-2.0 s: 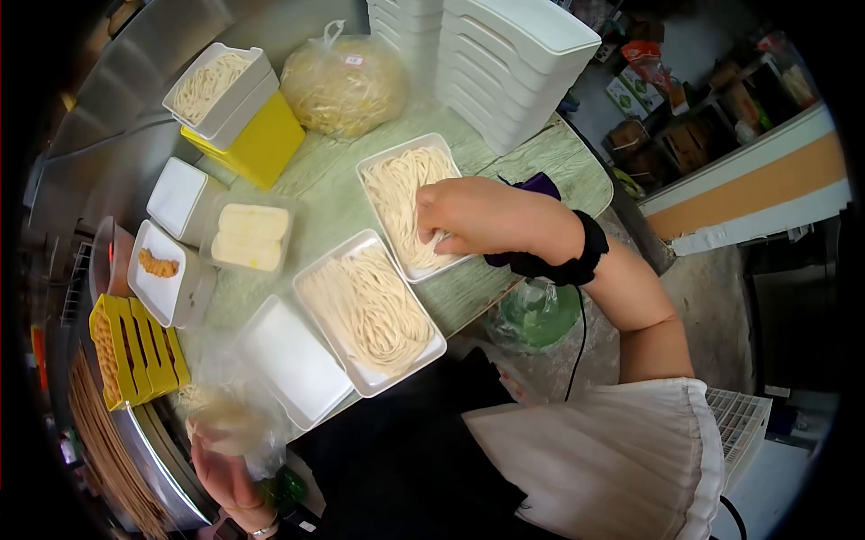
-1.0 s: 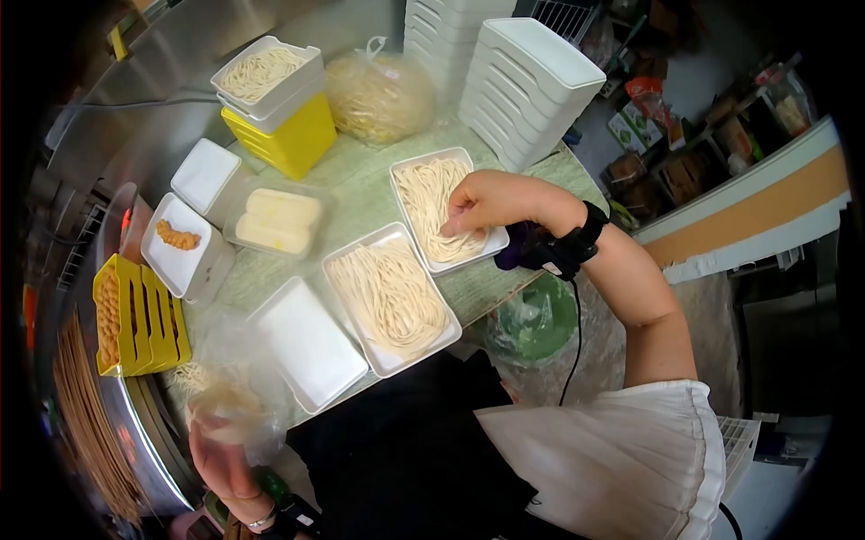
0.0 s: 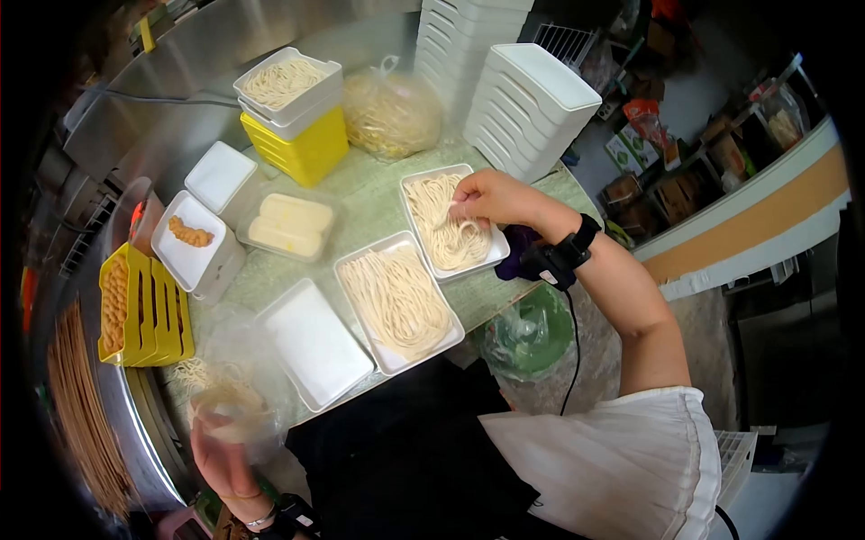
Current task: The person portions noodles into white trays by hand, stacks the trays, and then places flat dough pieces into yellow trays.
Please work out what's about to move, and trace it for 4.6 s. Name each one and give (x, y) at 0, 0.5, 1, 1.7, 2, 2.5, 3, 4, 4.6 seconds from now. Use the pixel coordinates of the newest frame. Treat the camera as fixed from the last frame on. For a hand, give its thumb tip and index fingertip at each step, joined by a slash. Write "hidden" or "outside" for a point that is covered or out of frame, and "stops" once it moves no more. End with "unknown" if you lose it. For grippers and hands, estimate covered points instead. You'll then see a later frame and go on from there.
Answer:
bundle of noodles: (227, 398) (224, 401) (226, 400) (227, 405) (223, 411) (174, 419) (172, 414) (85, 415) (103, 406)
few noodle strands: (459, 224) (459, 204) (459, 231) (454, 92) (426, 51) (155, 326) hidden hidden hidden
left hand: (194, 424)/(195, 399) (196, 427)/(193, 400) (196, 425)/(193, 398) (194, 426)/(191, 401) (185, 421)/(181, 396) (138, 414)/(146, 382) (133, 410)/(137, 378) unknown
right hand: (453, 212)/(463, 215) (454, 192)/(461, 200) (456, 212)/(459, 221) (469, 25)/(463, 19) outside (112, 297)/(112, 269) (191, 431)/(169, 407) (369, 359)/(354, 323) (129, 417)/(116, 375)

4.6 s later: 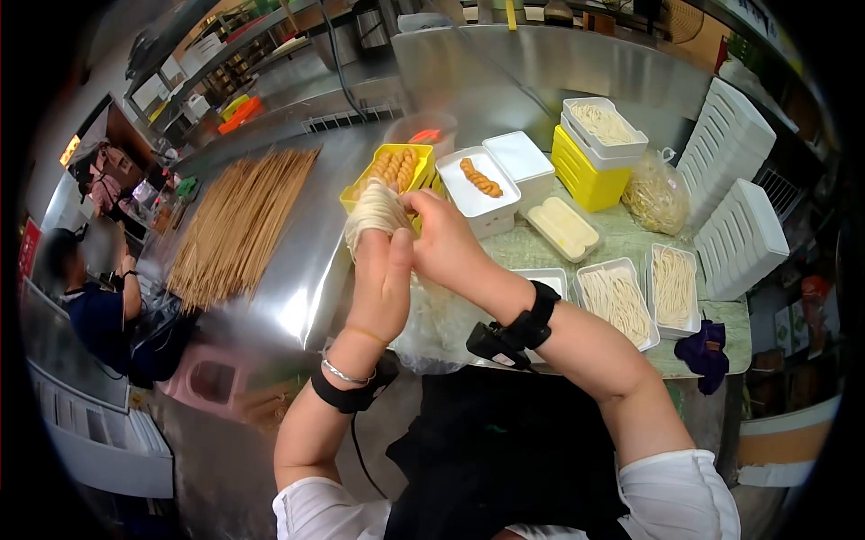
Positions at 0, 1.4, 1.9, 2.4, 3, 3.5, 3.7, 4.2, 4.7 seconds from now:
bundle of noodles: (377, 216) (531, 213) (536, 273) (533, 268) (533, 285) (541, 306) (536, 299) (535, 311) (535, 312)
left hand: (401, 230)/(385, 187) (552, 270)/(564, 252) (529, 299)/(548, 296) (520, 295)/(520, 289) (508, 238)/(525, 259) (527, 299)/(529, 277) (535, 338)/(540, 324) (528, 354)/(534, 341) (533, 359)/(535, 354)
right hand: (387, 244)/(399, 211) (553, 167)/(533, 160) (544, 215)/(538, 211) (539, 210)/(535, 201) (544, 274)/(541, 262) (541, 355)/(543, 346) (540, 363)/(542, 349) (547, 370)/(549, 355) (570, 369)/(574, 357)

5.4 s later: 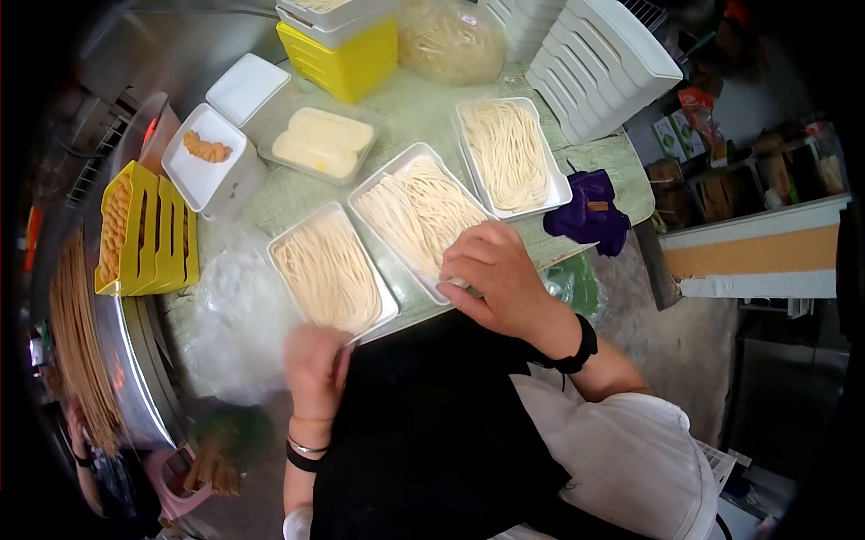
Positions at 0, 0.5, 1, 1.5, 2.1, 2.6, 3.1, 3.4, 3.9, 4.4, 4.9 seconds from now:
white tray of noodles: (422, 219) (422, 219) (422, 219) (422, 219) (430, 222) (425, 220) (426, 196) (526, 123) (524, 142) (518, 146) (518, 146)
right hand: (448, 288)/(451, 277) (485, 233)/(486, 228) (503, 141)/(498, 131) (512, 113)/(505, 101) (464, 188)/(470, 181) (454, 183)/(462, 173) (460, 172)/(472, 171) (556, 118)/(554, 122) (555, 130)/(564, 134) (562, 135)/(565, 130) (471, 296)/(463, 283)

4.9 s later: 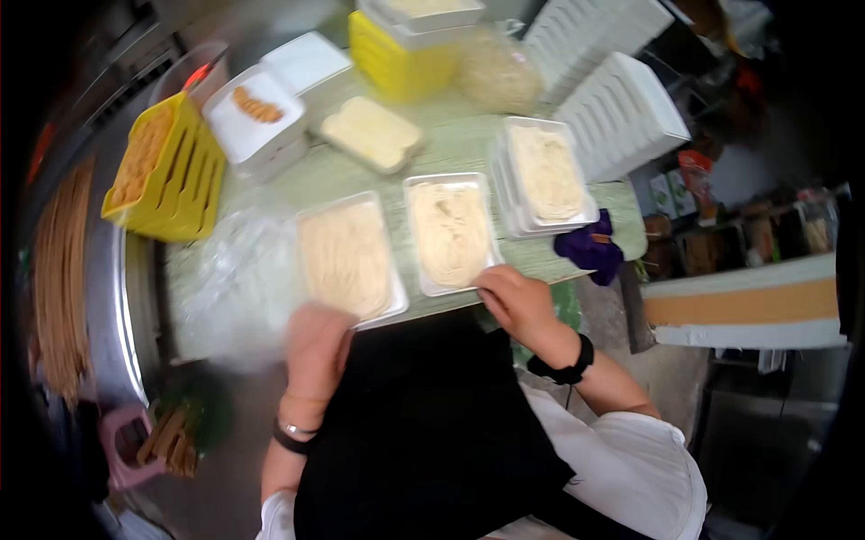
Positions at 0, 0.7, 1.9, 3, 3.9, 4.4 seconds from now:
white plastic tray: (351, 261) (351, 261) (366, 266) (351, 268) (349, 269) (490, 226)
white tray of noodles: (451, 232) (365, 256) (354, 256) (349, 259) (346, 262) (489, 215)
left hand: (350, 327)/(354, 321) (338, 333)/(302, 291) (312, 301)/(310, 280) (377, 312)/(376, 288) (320, 320)/(309, 297) (328, 327)/(327, 291)
right hand: (487, 295)/(483, 281) (420, 319)/(416, 312) (391, 257)/(391, 249) (346, 225)/(336, 218) (380, 278)/(386, 276) (548, 224)/(516, 209)

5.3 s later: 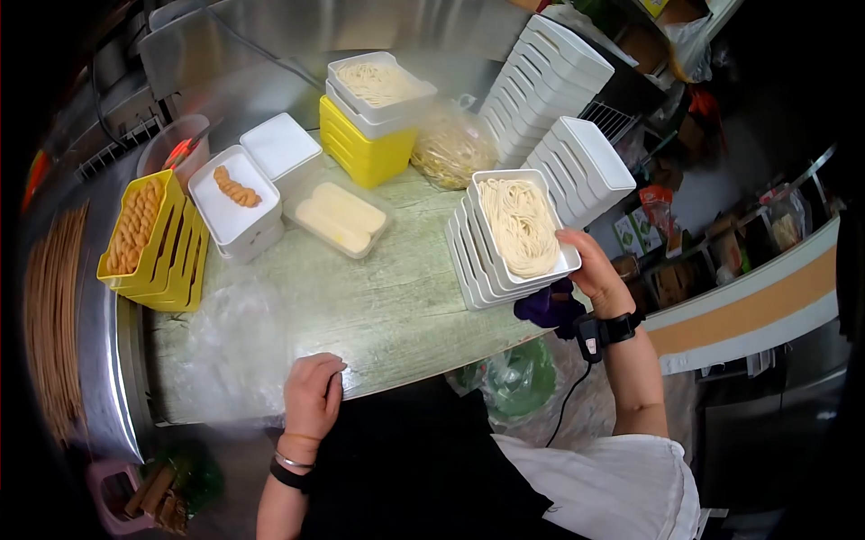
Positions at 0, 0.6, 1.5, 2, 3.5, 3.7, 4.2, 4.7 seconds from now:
white plastic tray: (514, 240) (511, 241) (501, 209) stops
white tray of noodles: (503, 269) (503, 269) (490, 239) stops
white tray of noodles: (523, 225) (522, 227) (511, 199) (509, 192) stops
stack of white noodle trays: (492, 289) (492, 289) (481, 262) stops
clear plastic bag: (232, 351) (232, 351) (232, 351) (232, 351) (385, 379) (489, 405) (514, 363) hidden
left hand: (335, 374)/(341, 367) (337, 375)/(341, 367) (339, 378)/(342, 368) (265, 401)/(200, 336) (402, 374)/(397, 332) (379, 367)/(377, 325) (253, 388)/(246, 367) (209, 402)/(202, 380)
right hand: (561, 232)/(546, 231) (562, 229)/(544, 235) (500, 285)/(517, 267) (450, 337)/(446, 334) (424, 388)/(413, 361) (495, 409)/(494, 392) (500, 378)/(507, 369) (482, 384)/(483, 379)

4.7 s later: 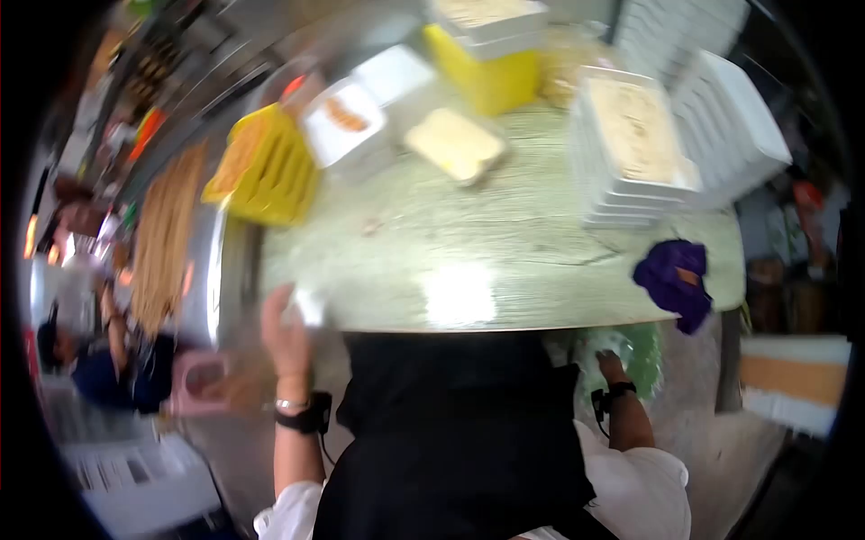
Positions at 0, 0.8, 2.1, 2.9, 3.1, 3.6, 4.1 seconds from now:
purple cloth: (676, 281) (529, 283) (594, 295) (653, 271) stops
clear container of flat dough pieces: (456, 144) (456, 144) (456, 144) (456, 144) (456, 144) (449, 143) (453, 178)
left hand: (289, 307)/(286, 287) (278, 327)/(275, 313) (312, 287)/(315, 277) (345, 277)/(350, 267) (344, 277)/(347, 268) stops
right hand: (592, 354)/(595, 349) (505, 349)/(464, 322) (590, 321)/(577, 276) (523, 286)/(527, 255) (461, 210)/(466, 158) (438, 178)/(465, 129) (441, 224)/(470, 165)

